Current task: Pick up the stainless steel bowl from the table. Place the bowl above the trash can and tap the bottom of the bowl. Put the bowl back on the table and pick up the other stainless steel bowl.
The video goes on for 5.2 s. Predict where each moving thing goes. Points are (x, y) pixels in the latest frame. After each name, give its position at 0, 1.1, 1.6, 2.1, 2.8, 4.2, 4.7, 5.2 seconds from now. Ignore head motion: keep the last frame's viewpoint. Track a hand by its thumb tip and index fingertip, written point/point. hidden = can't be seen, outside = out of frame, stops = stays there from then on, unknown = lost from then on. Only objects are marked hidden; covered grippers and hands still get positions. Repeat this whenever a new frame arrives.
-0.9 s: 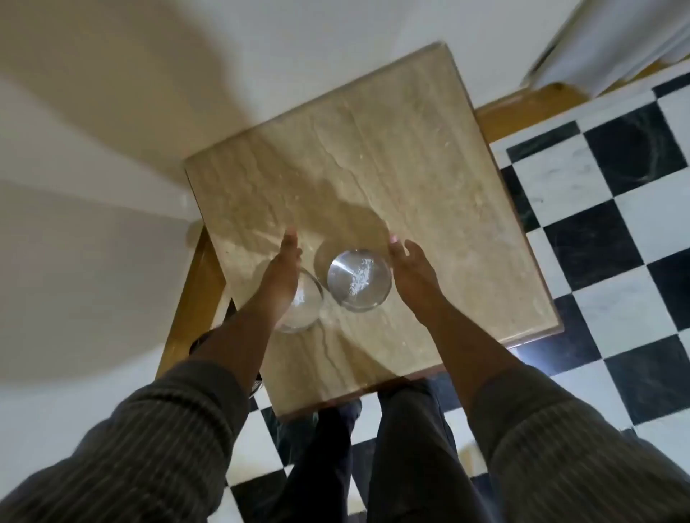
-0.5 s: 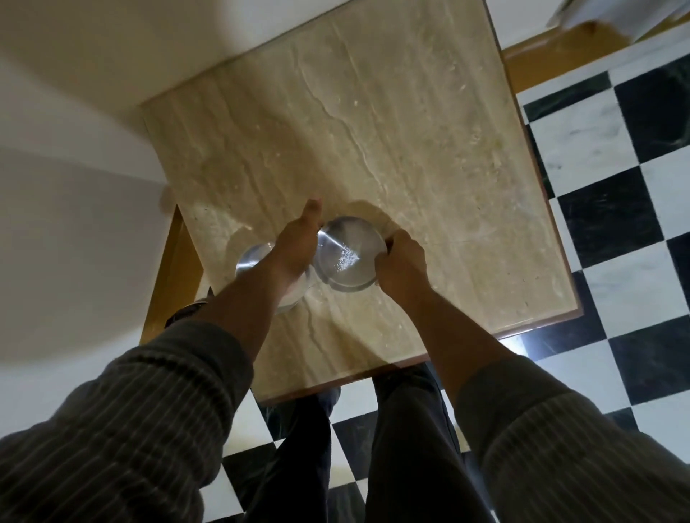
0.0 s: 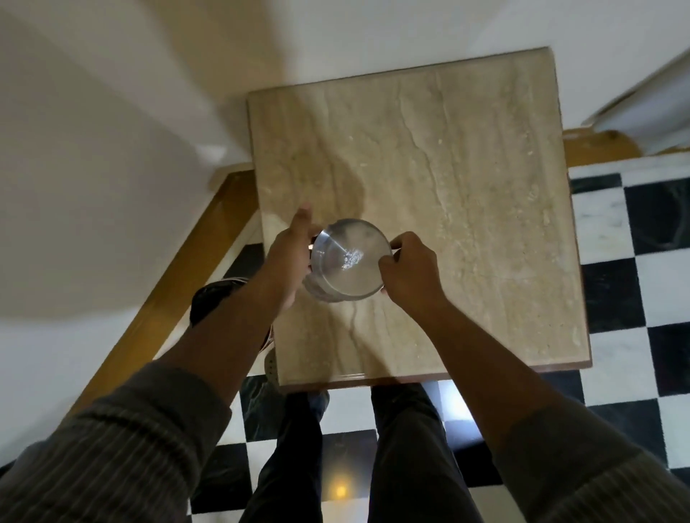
stainless steel bowl: (350, 259) (175, 336) (208, 320) (209, 315) (215, 317) (347, 259) (423, 260) (420, 262)
left hand: (295, 206)/(326, 233) (176, 345)/(202, 322) (221, 353)/(197, 295) (222, 343)/(191, 296) (225, 344)/(198, 299) (294, 242)/(319, 244) (395, 244)/(406, 244) (396, 247)/(404, 251)
right hand: (381, 263)/(381, 254) (206, 331)/(191, 314) (182, 365)/(183, 302) (188, 378)/(179, 311) (226, 343)/(210, 319) (387, 260)/(374, 263) (460, 262)/(450, 274) (452, 256)/(448, 262)

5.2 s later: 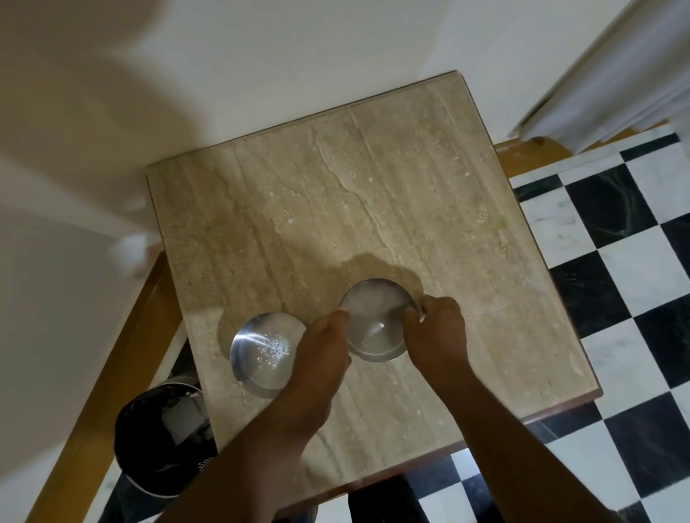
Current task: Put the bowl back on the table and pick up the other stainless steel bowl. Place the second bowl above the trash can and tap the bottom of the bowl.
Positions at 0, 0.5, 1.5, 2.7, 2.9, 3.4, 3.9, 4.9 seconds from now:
stainless steel bowl: (272, 354) (277, 352) (131, 417) (158, 427) (158, 421) (165, 410) (164, 422) (133, 451)
left hand: (342, 313)/(354, 314) (241, 326)/(250, 336) (46, 420)/(77, 415) (160, 475)/(114, 403) (157, 461)/(114, 405) (168, 459)/(124, 402) (164, 464)/(121, 408) (51, 463)/(67, 455)
right hand: (413, 306)/(411, 314) (297, 342)/(300, 344) (141, 407)/(144, 403) outside/(44, 450) outside/(125, 463) outside/(119, 446) (187, 512)/(132, 446) (158, 456)/(144, 449)

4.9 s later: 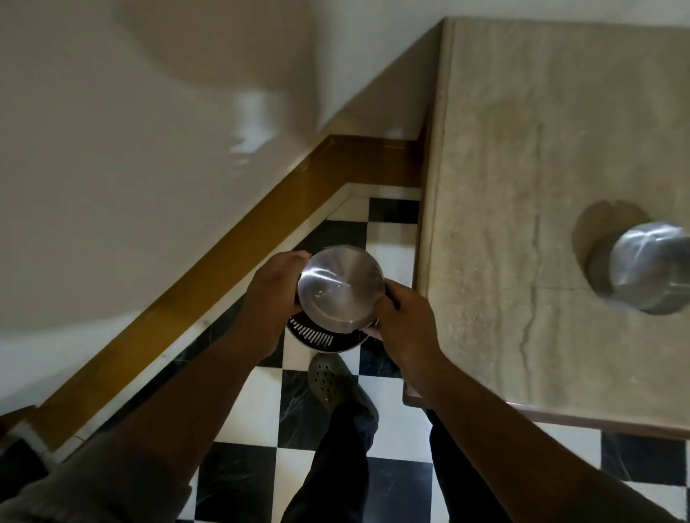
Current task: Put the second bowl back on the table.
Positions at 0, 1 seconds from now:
stainless steel bowl: (341, 288) (547, 249)
left hand: (302, 258)/(316, 259) (536, 216)/(537, 216)
right hand: (378, 300)/(363, 289) (564, 277)/(555, 264)

